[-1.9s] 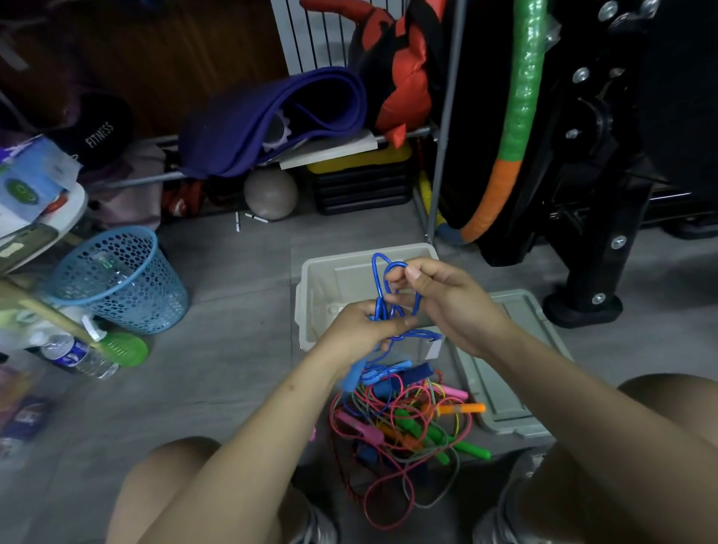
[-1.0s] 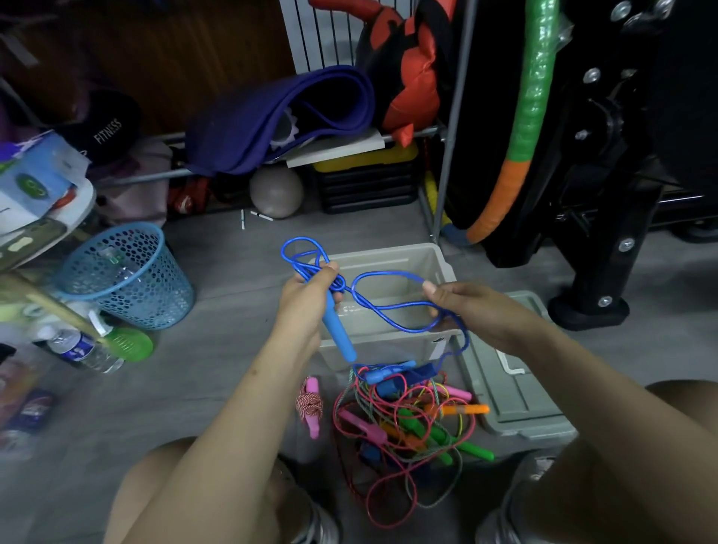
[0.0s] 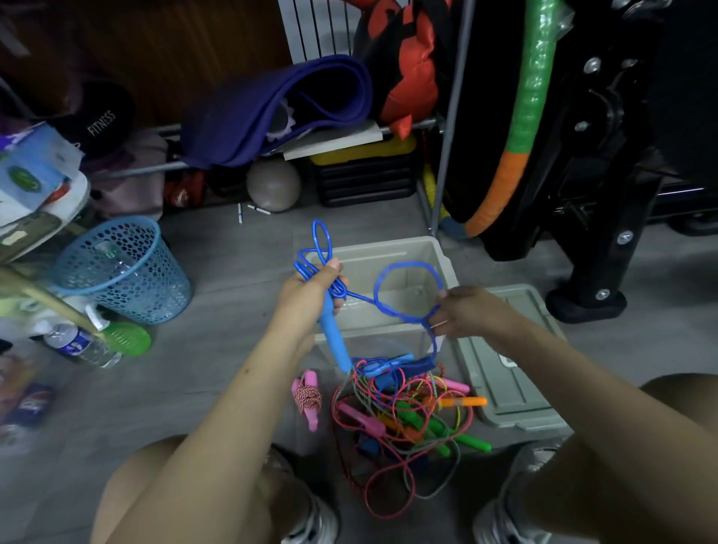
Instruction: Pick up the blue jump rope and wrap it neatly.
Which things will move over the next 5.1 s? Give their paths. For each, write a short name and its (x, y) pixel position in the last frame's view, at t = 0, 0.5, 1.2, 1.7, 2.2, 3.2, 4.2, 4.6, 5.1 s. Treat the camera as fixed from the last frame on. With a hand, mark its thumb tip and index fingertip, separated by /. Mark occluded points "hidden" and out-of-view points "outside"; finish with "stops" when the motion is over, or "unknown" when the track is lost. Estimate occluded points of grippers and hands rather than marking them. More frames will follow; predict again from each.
blue jump rope: (353, 301) (355, 308) (346, 311) (344, 308) (344, 303) (390, 303) (402, 322) (415, 305) (389, 310)
left hand: (335, 260)/(341, 272) (348, 247)/(357, 257) (333, 244)/(340, 255) (311, 258)/(314, 265) (297, 242)/(299, 248) (373, 299)/(374, 297) (342, 278)/(349, 271) (385, 317)/(377, 321) (384, 288)/(398, 307)
right hand: (436, 301)/(430, 307) (386, 316)/(383, 302) (372, 326)/(366, 326) (408, 283)/(394, 288) (405, 280)/(399, 291) (418, 255)/(440, 267) (379, 327)/(396, 334) (425, 246)/(420, 255) (399, 283)/(413, 237)

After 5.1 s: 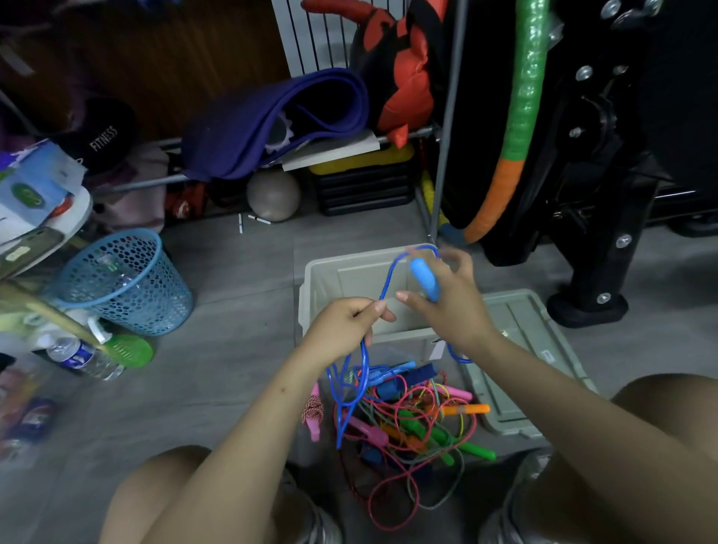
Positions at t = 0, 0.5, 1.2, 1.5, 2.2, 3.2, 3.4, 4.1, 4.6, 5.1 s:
blue jump rope: (387, 320) (387, 339) (392, 342) (397, 337) (397, 338) (401, 344) (407, 345) (415, 338) (416, 332) (415, 331)
left hand: (382, 297)/(396, 317) (382, 300)/(383, 330) (387, 303)/(391, 316) (372, 294)/(375, 306) (361, 290)/(373, 274) (364, 290)/(373, 293) (366, 301)/(371, 297) (372, 310)/(370, 316) (374, 314)/(368, 333) (383, 310)/(372, 322)
right hand: (397, 293)/(410, 246) (397, 296)/(406, 302) (399, 294)/(396, 263) (410, 289)/(421, 298) (388, 296)/(383, 265) (390, 302)/(387, 281) (387, 302)/(393, 314) (411, 280)/(413, 292) (427, 260)/(422, 277) (419, 265)/(413, 276)

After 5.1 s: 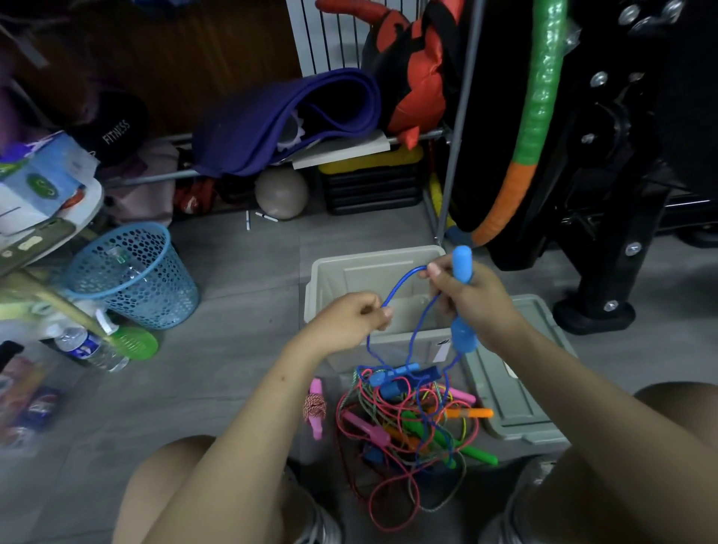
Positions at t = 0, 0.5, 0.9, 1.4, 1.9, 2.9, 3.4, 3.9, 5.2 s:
blue jump rope: (424, 331) (418, 344) (433, 340) (436, 339) (430, 335) (441, 333) (436, 334) (433, 340) (432, 332)
left hand: (392, 310)/(382, 321) (399, 294)/(396, 299) (363, 276)/(368, 285) (377, 303)/(388, 282) (390, 296)/(381, 302) (370, 271)/(383, 271) (385, 318)/(388, 321) (382, 282)/(384, 264) (393, 306)/(381, 314)
right hand: (430, 265)/(424, 277) (400, 299)/(391, 295) (432, 284)/(436, 286) (431, 271)/(435, 283) (438, 257)/(431, 267) (439, 268)/(435, 271) (450, 243)/(440, 248) (415, 283)/(430, 241) (446, 253)/(442, 258)

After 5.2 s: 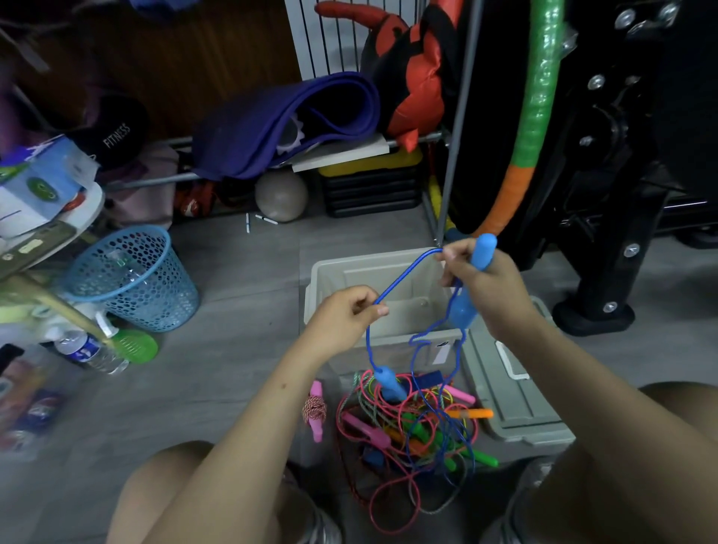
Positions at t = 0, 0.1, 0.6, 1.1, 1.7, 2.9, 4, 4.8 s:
blue jump rope: (432, 334) (432, 334) (427, 341) (430, 340) (420, 347) (393, 331) (395, 351) (406, 346)
left hand: (392, 308)/(380, 316) (381, 293)/(386, 299) (395, 307)/(398, 300) (368, 286)/(381, 287) (388, 294)/(393, 300) (372, 295)/(388, 308) (416, 340)/(423, 332) (425, 355)/(430, 362)
right hand: (445, 255)/(441, 260) (450, 261)/(443, 265) (416, 265)/(415, 274) (436, 272)/(431, 260) (411, 284)/(415, 290) (397, 307)/(389, 291) (398, 291)/(390, 281) (403, 283)/(411, 291)

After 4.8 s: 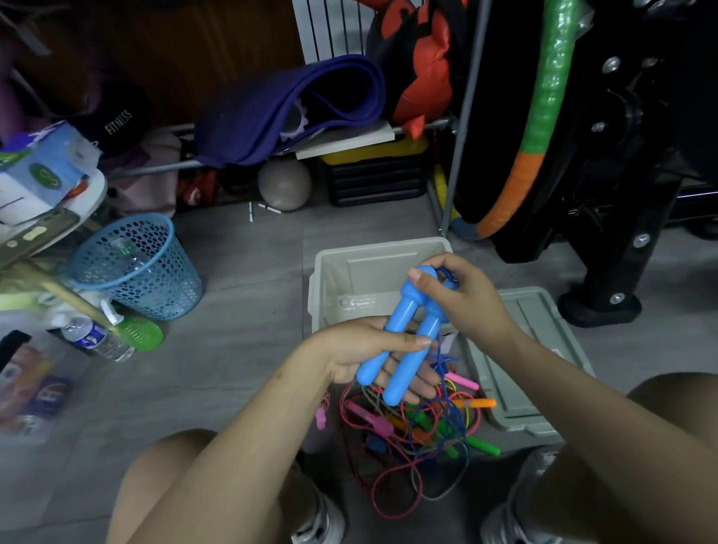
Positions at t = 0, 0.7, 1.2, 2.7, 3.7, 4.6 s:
blue jump rope: (412, 334) (404, 319) (394, 299) (383, 329) (397, 331) (390, 291)
left hand: (431, 343)/(436, 350) (426, 323)/(422, 337) (398, 308)/(401, 323) (390, 339)/(386, 350) (389, 345)/(396, 358) (386, 295)/(389, 310)
right hand: (409, 270)/(417, 279) (429, 249)/(411, 259) (435, 254)/(403, 248) (385, 308)/(386, 291) (403, 313)/(382, 304) (395, 296)/(402, 320)

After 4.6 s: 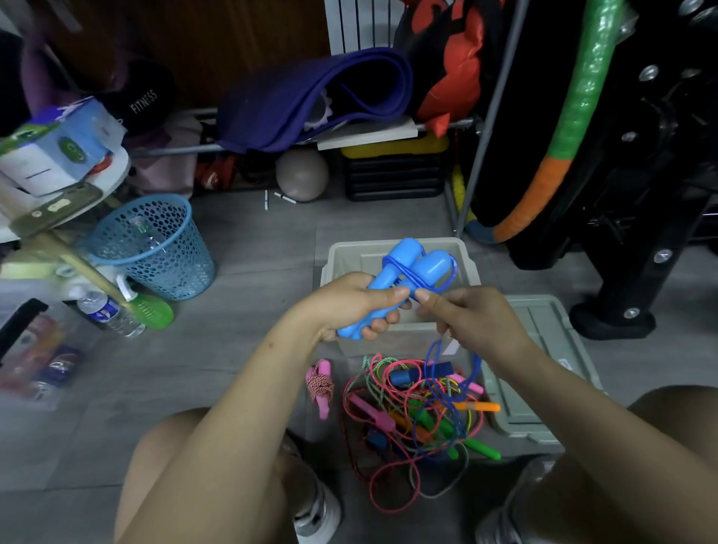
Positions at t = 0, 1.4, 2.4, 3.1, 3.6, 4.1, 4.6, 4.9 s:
blue jump rope: (409, 286) (430, 362) (423, 335) (427, 291) (434, 282) (436, 285) (423, 275) (454, 324)
left hand: (405, 290)/(406, 305) (413, 379)/(413, 384) (420, 352)/(414, 367) (418, 313)/(417, 325) (407, 283)/(416, 290) (417, 280)/(418, 300) (410, 278)/(396, 292) (434, 321)/(424, 326)
right hand: (415, 291)/(419, 316) (420, 319)/(417, 321) (473, 288)/(400, 321) (426, 296)/(443, 310) (435, 282)/(426, 296) (437, 280)/(419, 311) (424, 298)/(441, 319) (429, 297)/(453, 280)

